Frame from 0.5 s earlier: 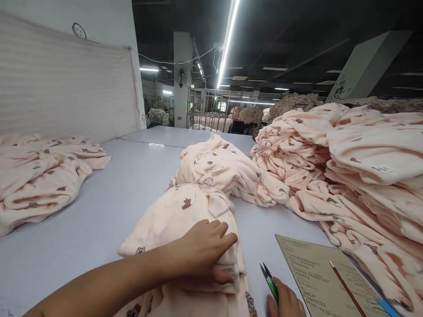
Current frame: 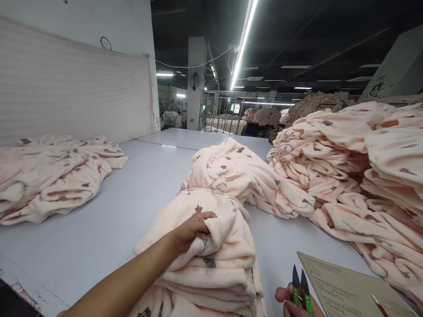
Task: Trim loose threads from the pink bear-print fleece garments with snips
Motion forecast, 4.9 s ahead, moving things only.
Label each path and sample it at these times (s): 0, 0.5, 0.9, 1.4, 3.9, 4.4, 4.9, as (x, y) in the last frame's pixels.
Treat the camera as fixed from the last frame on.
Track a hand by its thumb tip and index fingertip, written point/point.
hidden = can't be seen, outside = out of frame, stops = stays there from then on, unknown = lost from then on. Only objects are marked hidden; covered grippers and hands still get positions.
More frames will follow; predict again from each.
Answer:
green-handled thread snips: hidden (221, 238) (250, 216) (249, 226) hidden hidden (241, 264)
left hand: (213, 230)/(212, 224) (202, 218)/(212, 220) (208, 202)/(209, 199) (215, 207)/(215, 217) (248, 263)/(252, 264) (230, 275)/(224, 250) (217, 233)/(216, 235)

